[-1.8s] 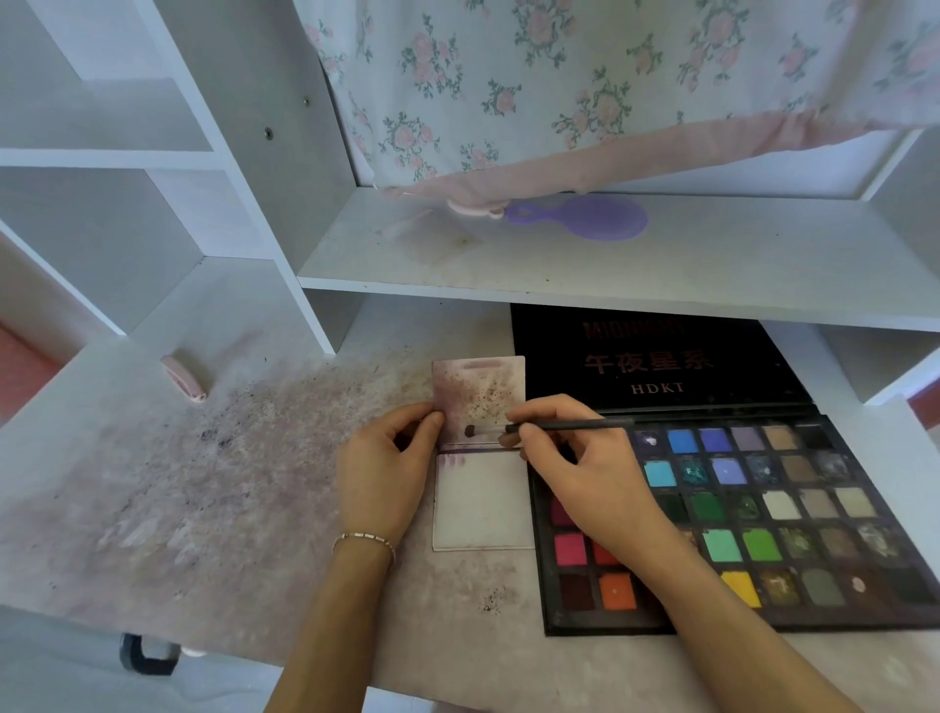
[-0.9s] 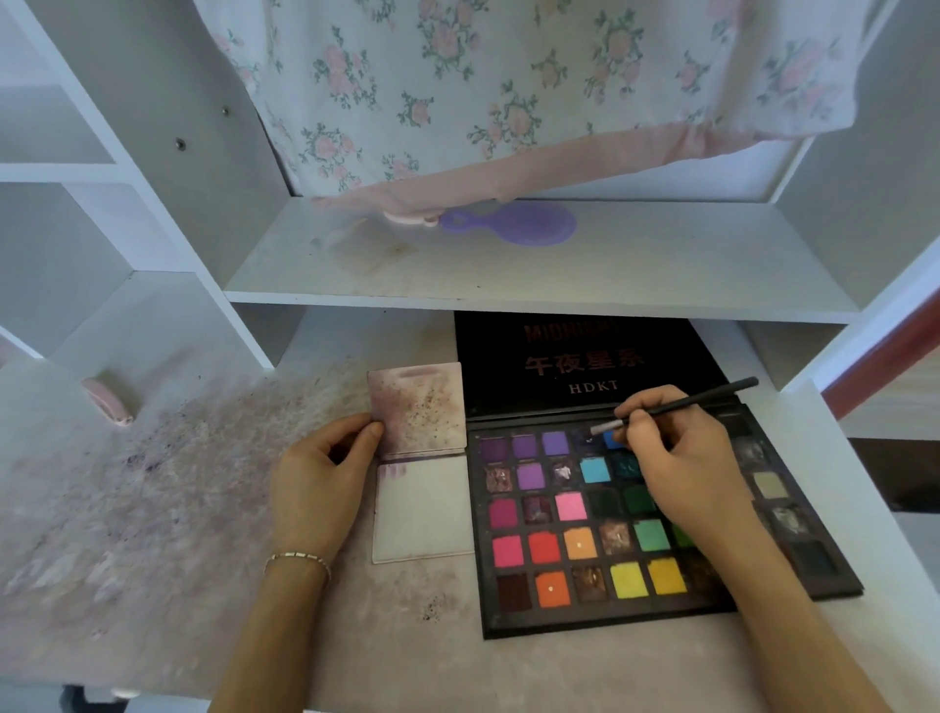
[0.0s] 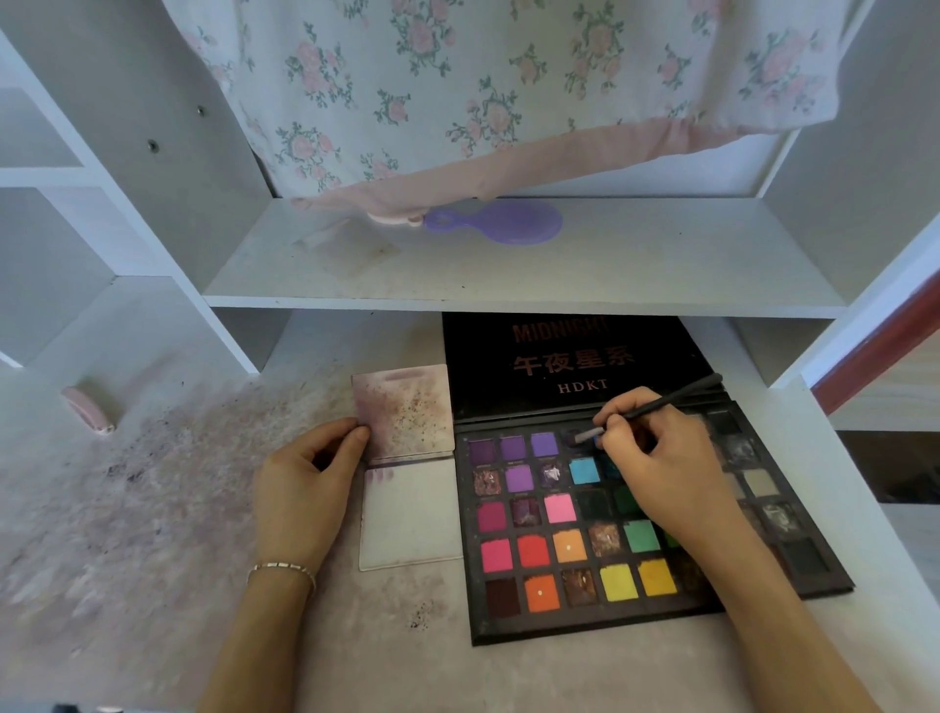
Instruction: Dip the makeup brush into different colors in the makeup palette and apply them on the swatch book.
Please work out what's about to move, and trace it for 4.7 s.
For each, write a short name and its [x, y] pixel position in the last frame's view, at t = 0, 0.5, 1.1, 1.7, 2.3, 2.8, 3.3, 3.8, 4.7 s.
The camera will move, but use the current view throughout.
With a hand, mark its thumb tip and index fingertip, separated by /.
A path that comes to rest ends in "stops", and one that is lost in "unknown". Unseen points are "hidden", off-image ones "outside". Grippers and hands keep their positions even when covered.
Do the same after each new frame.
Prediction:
black makeup brush: [646, 407] [622, 411] [467, 440] [461, 448] [461, 450] [466, 440] [553, 431] [701, 436] [691, 427]
right hand: [598, 417]/[594, 425] [577, 418]/[566, 421] [434, 446]/[427, 451] [431, 457]/[424, 462] [431, 456]/[422, 460] [435, 443]/[426, 448] [516, 430]/[491, 431] [648, 429]/[650, 424] [641, 427]/[643, 432]

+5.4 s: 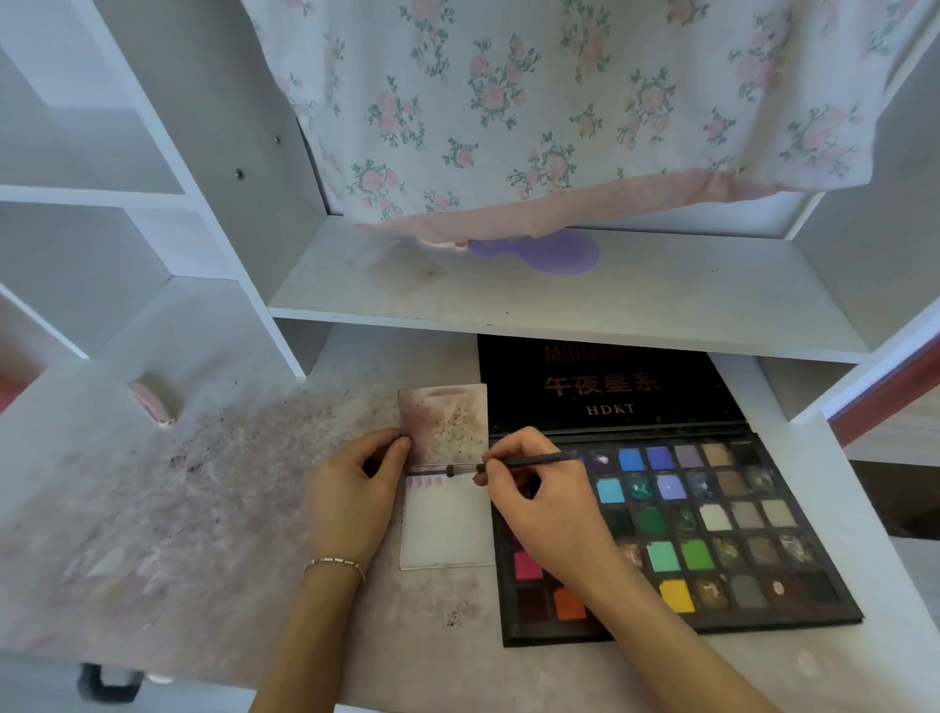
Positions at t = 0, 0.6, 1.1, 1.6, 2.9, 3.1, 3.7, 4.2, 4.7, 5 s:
black makeup brush: [514, 462] [511, 467] [510, 471] [510, 470] [575, 458] [647, 461] [753, 454] [749, 457] [749, 455] [729, 449]
right hand: [483, 460]/[481, 463] [480, 469]/[480, 476] [481, 474]/[481, 481] [481, 472]/[481, 481] [545, 453]/[525, 443] [602, 455]/[594, 445] [701, 447]/[699, 451] [696, 453]/[696, 455] [699, 451]/[699, 456] [675, 444]/[675, 444]

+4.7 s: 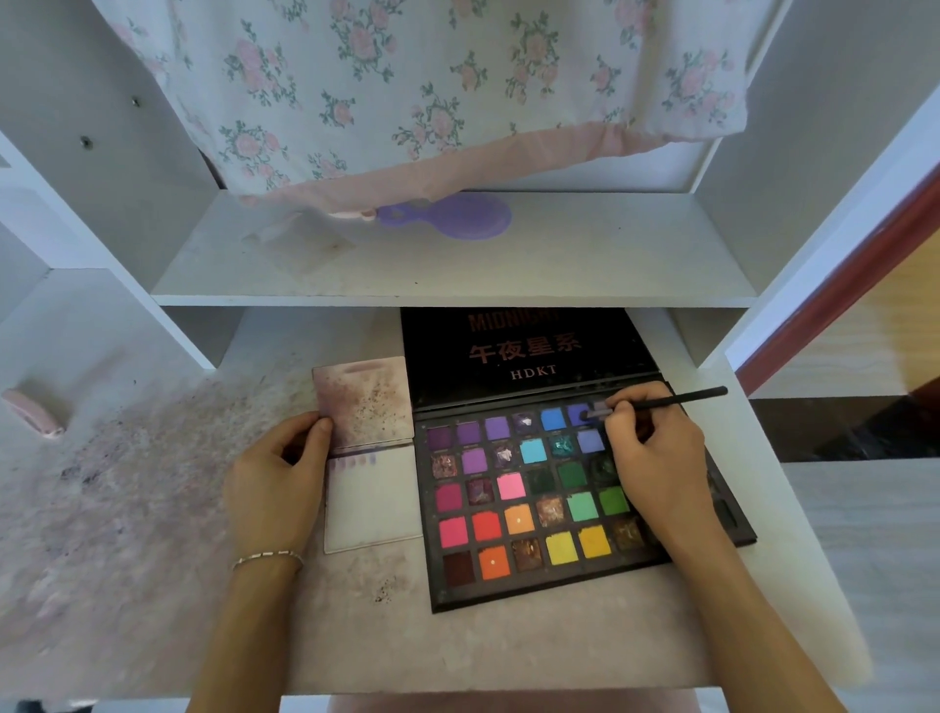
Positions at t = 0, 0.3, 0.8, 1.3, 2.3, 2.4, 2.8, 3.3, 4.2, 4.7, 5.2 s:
black makeup brush: [654, 403] [632, 399] [444, 426] [437, 435] [435, 435] [436, 433] [435, 436] [448, 424] [686, 416] [671, 421] [674, 418]
right hand: [611, 404]/[609, 408] [587, 399]/[583, 399] [411, 433]/[407, 440] [406, 441]/[399, 445] [404, 442]/[399, 447] [405, 439]/[401, 444] [404, 443]/[399, 450] [415, 426]/[404, 431] [641, 403]/[637, 393] [632, 416]/[627, 410] [634, 411]/[628, 406]

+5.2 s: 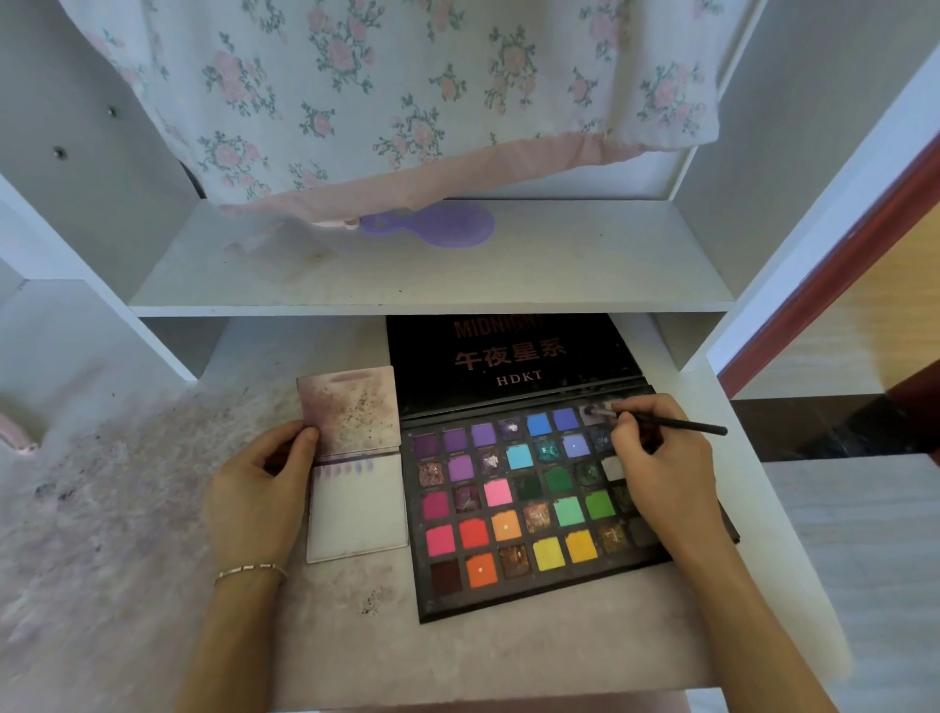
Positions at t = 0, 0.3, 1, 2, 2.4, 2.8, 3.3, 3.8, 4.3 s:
black makeup brush: [656, 420] [662, 419] [444, 435] [434, 438] [434, 438] [436, 440] [461, 417] [619, 421] [684, 422]
right hand: [618, 415]/[612, 410] [618, 413]/[615, 410] [412, 440]/[402, 445] [407, 447]/[402, 454] [407, 446]/[403, 454] [407, 448]/[403, 455] [429, 418]/[420, 420] [580, 413]/[569, 404] [650, 410]/[643, 400]

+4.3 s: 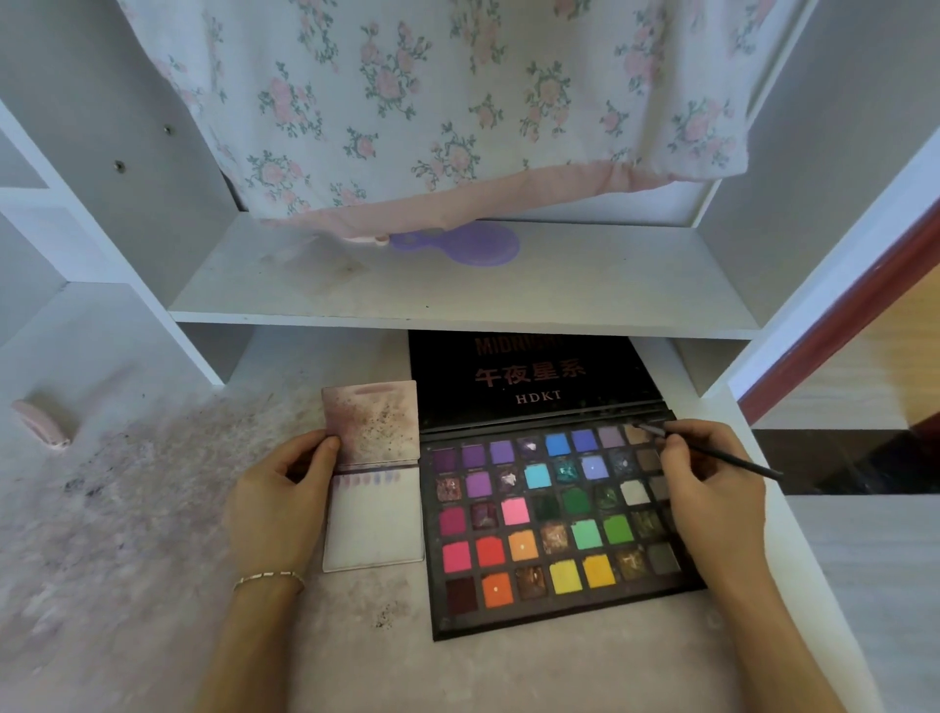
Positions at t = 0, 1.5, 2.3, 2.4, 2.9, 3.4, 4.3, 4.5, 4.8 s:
black makeup brush: [707, 450] [669, 449] [465, 461] [465, 462] [463, 465] [465, 462] [479, 448] [498, 444] [620, 451]
right hand: [671, 436]/[665, 426] [613, 439]/[612, 436] [433, 463]/[428, 470] [432, 466]/[426, 472] [432, 471]/[427, 475] [433, 470]/[429, 476] [446, 450]/[435, 453] [464, 442]/[443, 434] [576, 444]/[570, 429]

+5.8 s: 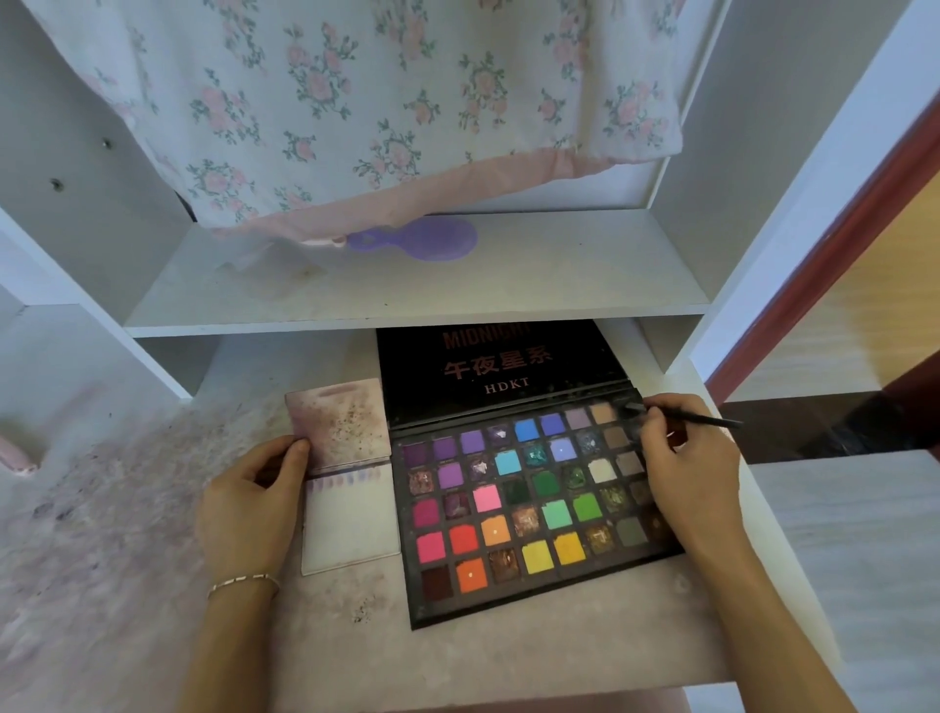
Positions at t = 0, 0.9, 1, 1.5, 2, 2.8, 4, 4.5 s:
black makeup brush: [681, 415] [453, 446] [441, 444] [435, 454] [433, 453] [458, 440] [542, 434] [533, 426]
small open swatch book: [347, 470] [347, 471] [348, 471] [350, 471] [349, 471] [350, 470] [400, 466] [400, 466]
black eyeshadow palette: [540, 466] [540, 466] [540, 466] [540, 466] [540, 466] [540, 466] [579, 450] [578, 450]
left hand: [296, 440]/[299, 435] [297, 441]/[299, 431] [296, 440]/[301, 431] [300, 441]/[305, 433] [299, 439]/[303, 432] [301, 438]/[304, 431] [350, 439]/[355, 433] [349, 437]/[355, 432]
right hand: [653, 409]/[644, 402] [419, 454]/[415, 456] [409, 452]/[406, 456] [408, 462]/[402, 466] [408, 460]/[401, 464] [422, 446]/[412, 446] [510, 443]/[496, 452] [502, 434]/[485, 442]

